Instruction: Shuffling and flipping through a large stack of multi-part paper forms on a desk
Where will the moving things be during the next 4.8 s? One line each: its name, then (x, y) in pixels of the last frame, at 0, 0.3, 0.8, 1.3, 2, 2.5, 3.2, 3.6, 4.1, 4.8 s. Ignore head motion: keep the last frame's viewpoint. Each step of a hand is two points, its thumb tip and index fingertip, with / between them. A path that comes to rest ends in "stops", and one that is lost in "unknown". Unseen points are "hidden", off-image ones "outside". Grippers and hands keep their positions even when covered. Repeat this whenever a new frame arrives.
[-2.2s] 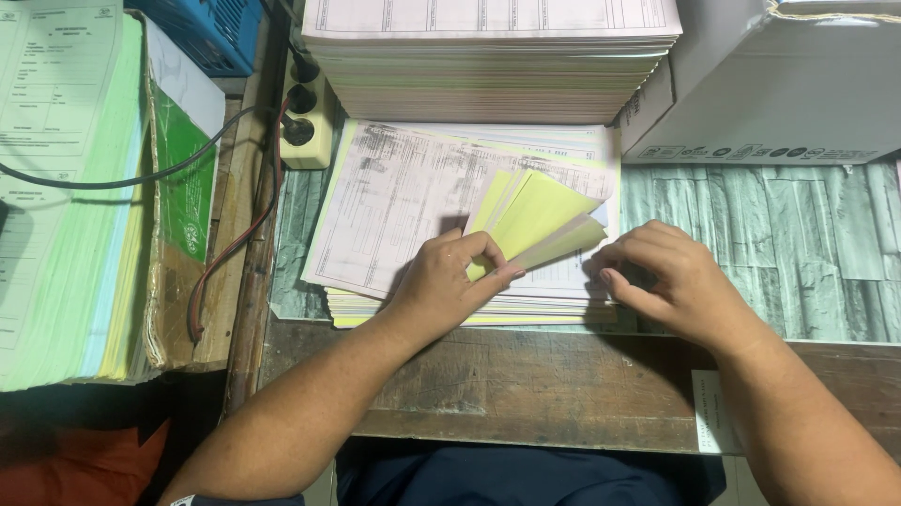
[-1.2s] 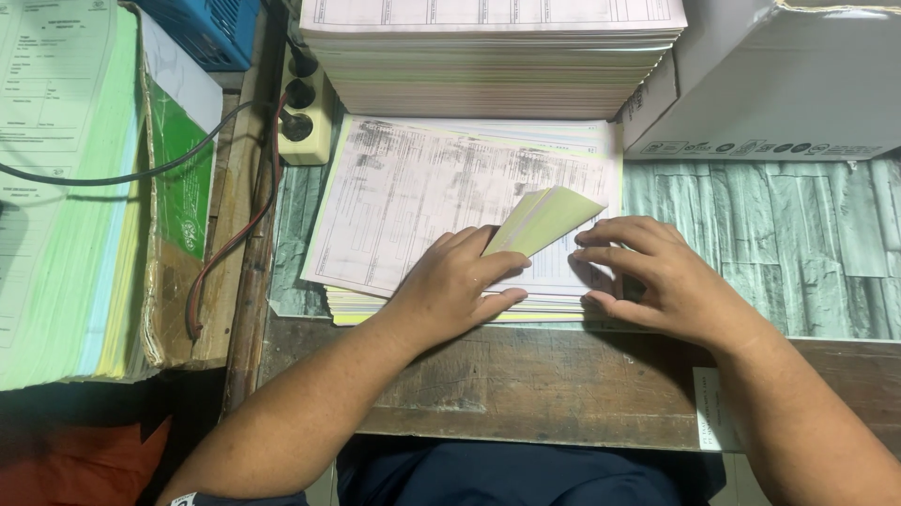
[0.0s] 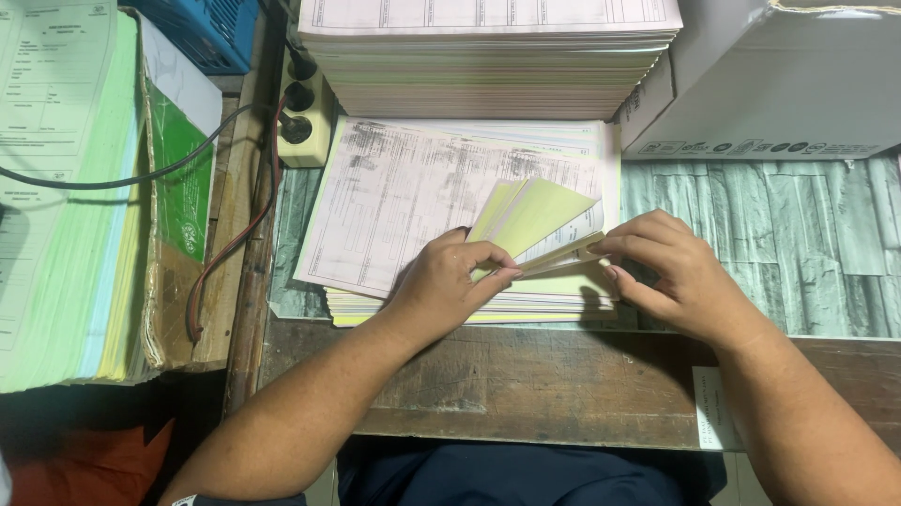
left hand: (513, 277)/(509, 268) (512, 274)/(507, 264) (496, 264)/(524, 255) (522, 288)/(525, 272) (512, 279)/(505, 283) (499, 257)/(517, 238) (516, 279)/(514, 277) (521, 284)/(508, 279) (524, 288)/(500, 282) (513, 264)/(535, 253)
right hand: (610, 273)/(591, 250) (594, 297)/(571, 255) (582, 307)/(555, 245) (581, 307)/(558, 240) (603, 269)/(610, 232) (587, 284)/(569, 246) (615, 252)/(601, 240) (633, 250)/(620, 231) (629, 252)/(616, 259) (585, 282)/(564, 242)

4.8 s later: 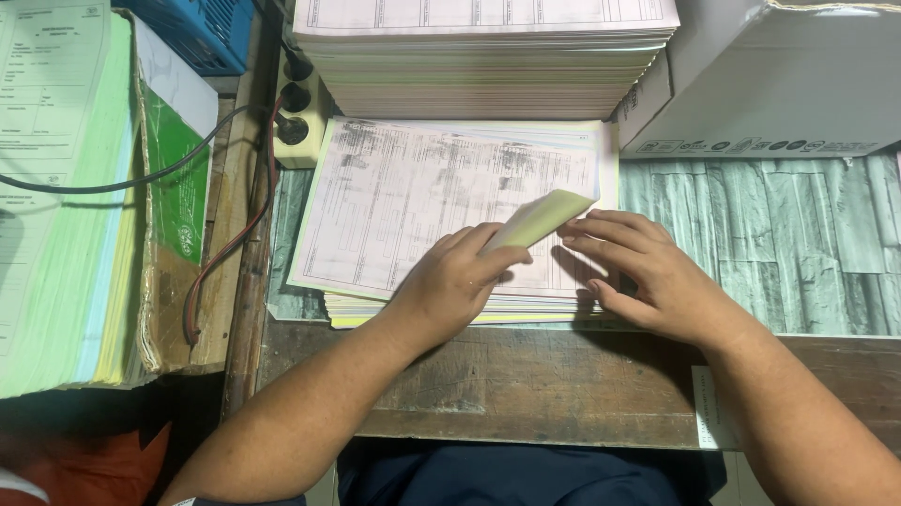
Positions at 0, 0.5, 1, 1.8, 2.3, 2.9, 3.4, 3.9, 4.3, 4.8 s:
left hand: (510, 265)/(532, 254) (520, 292)/(521, 275) (520, 290)/(520, 278) (516, 280)/(514, 274) (509, 271)/(528, 252) (520, 294)/(523, 279) (513, 282)/(518, 278) (518, 285)/(511, 276) (516, 278)/(511, 270) (502, 271)/(519, 267)
right hand: (582, 282)/(562, 242) (583, 290)/(563, 244) (587, 281)/(568, 240) (595, 263)/(584, 246) (604, 237)/(599, 229) (607, 246)/(602, 238) (621, 234)/(616, 232) (627, 239)/(616, 250) (619, 254)/(601, 246) (588, 273)/(568, 238)

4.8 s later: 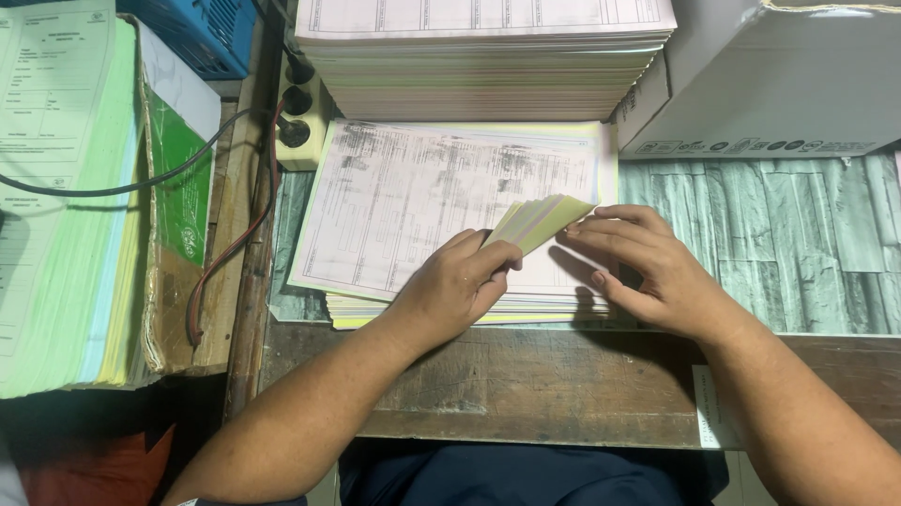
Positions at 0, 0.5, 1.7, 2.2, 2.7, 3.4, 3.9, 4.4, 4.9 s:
left hand: (502, 270)/(518, 266) (517, 292)/(525, 272) (515, 280)/(513, 272) (513, 277)/(517, 277) (517, 281)/(515, 271) (501, 271)/(543, 245) (516, 290)/(521, 278) (513, 281)/(511, 278) (516, 290)/(504, 280)
right hand: (587, 272)/(567, 237) (604, 259)/(590, 240) (634, 245)/(617, 227) (617, 254)/(610, 235) (626, 234)/(617, 229) (618, 261)/(594, 201) (608, 265)/(594, 202) (635, 253)/(626, 193) (631, 246)/(609, 253)

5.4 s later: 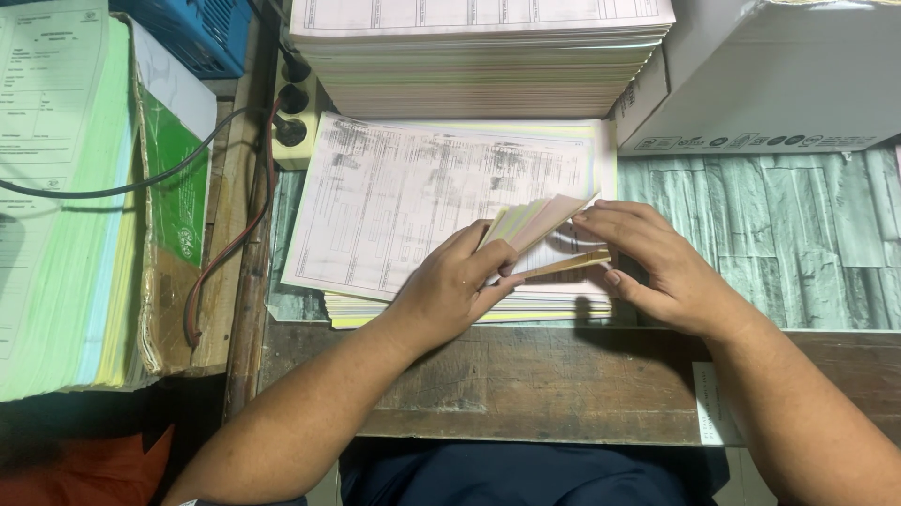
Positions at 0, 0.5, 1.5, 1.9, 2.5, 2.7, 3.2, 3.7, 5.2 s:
left hand: (519, 280)/(502, 273) (526, 280)/(546, 263) (510, 282)/(515, 278) (522, 299)/(521, 279) (516, 285)/(516, 279) (512, 278)/(512, 273) (502, 268)/(533, 243) (520, 285)/(521, 279) (503, 258)/(519, 247)
right hand: (601, 273)/(576, 225) (592, 275)/(574, 225) (588, 277)/(571, 222) (589, 276)/(569, 222) (597, 269)/(577, 224) (613, 255)/(597, 220) (594, 268)/(571, 237) (590, 269)/(567, 233) (643, 221)/(614, 224)

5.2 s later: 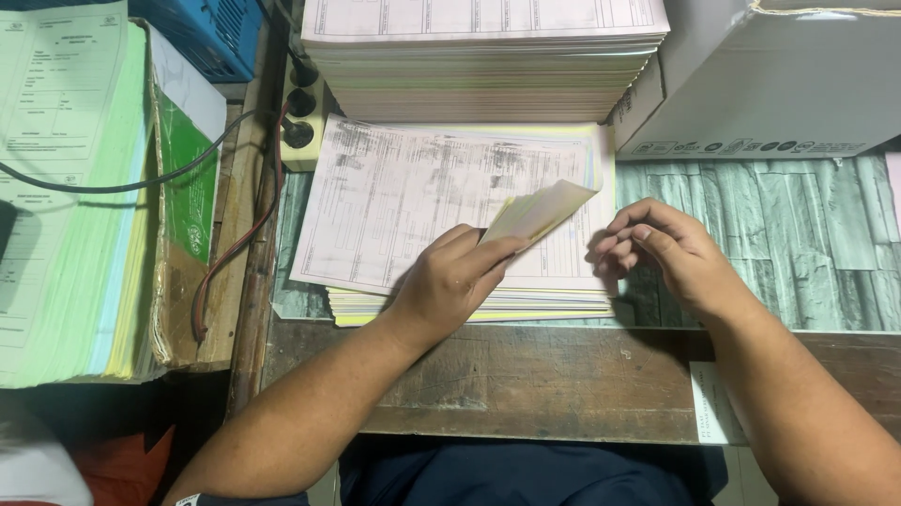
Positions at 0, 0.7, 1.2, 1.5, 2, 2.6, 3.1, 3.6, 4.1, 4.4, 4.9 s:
bundle of pink and yellow multi-part forms: (449, 209) (504, 227) (540, 186) (513, 146) (554, 146) (542, 255) (505, 323) (538, 335) (551, 329) (526, 334) (548, 220)
left hand: (503, 258)/(519, 247) (509, 271)/(486, 209) (386, 186)/(321, 230) (403, 212)/(401, 231) (384, 204)/(379, 176) (361, 317)/(360, 249) (402, 379)/(407, 323) (400, 387)/(409, 326) (401, 375)/(392, 298) (411, 383)/(400, 319) (352, 328)/(322, 279)
right hand: (639, 222)/(611, 226) (628, 249)/(621, 196) (687, 213)/(695, 179) (640, 223)/(634, 185) (657, 216)/(702, 170) (710, 316)/(716, 267) (646, 355)/(648, 297) (649, 365)/(680, 309) (650, 363)/(676, 309) (654, 358)/(672, 312) (746, 319)/(810, 352)

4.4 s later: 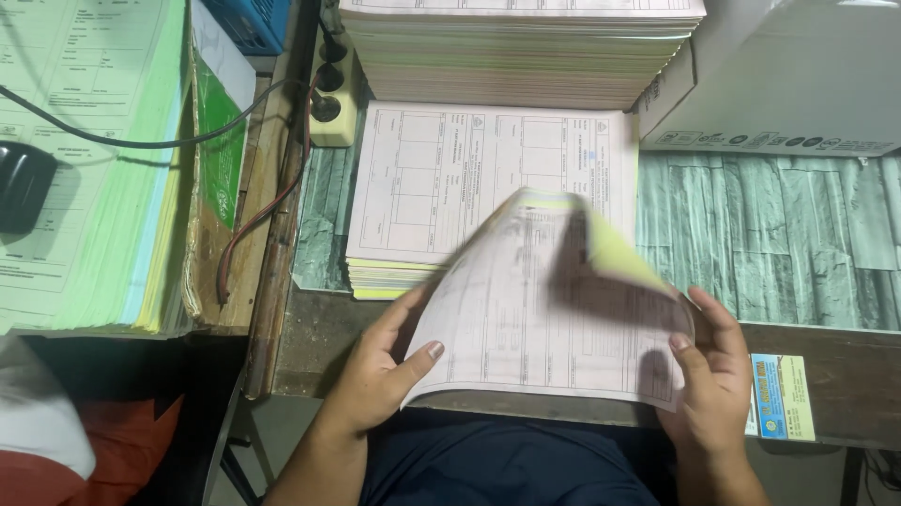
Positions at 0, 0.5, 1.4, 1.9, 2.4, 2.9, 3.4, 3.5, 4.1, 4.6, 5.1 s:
bundle of pink and yellow multi-part forms: (549, 306) (588, 180) (578, 122) (572, 135) (566, 118) (550, 122) (547, 117) (551, 111) (458, 82) (605, 39) (604, 51)
left hand: (436, 346)/(425, 286) (392, 277)/(366, 226) (420, 154)/(395, 122) (408, 168)/(388, 152) (407, 173)/(369, 138) (363, 140)/(372, 103) (386, 156)/(369, 108) (383, 168)/(390, 156) (343, 133)/(311, 97) (464, 71)/outside (488, 122)/(440, 64)
right hand: (674, 337)/(694, 293) (775, 292)/(840, 322) (704, 175)/(762, 121) (723, 179)/(770, 146) (711, 185)/(750, 143) (697, 175)/(708, 135) (683, 183)/(702, 140) (690, 181)/(716, 153) (667, 184)/(709, 163) (702, 117)/(751, 107) (669, 122)/(709, 130)

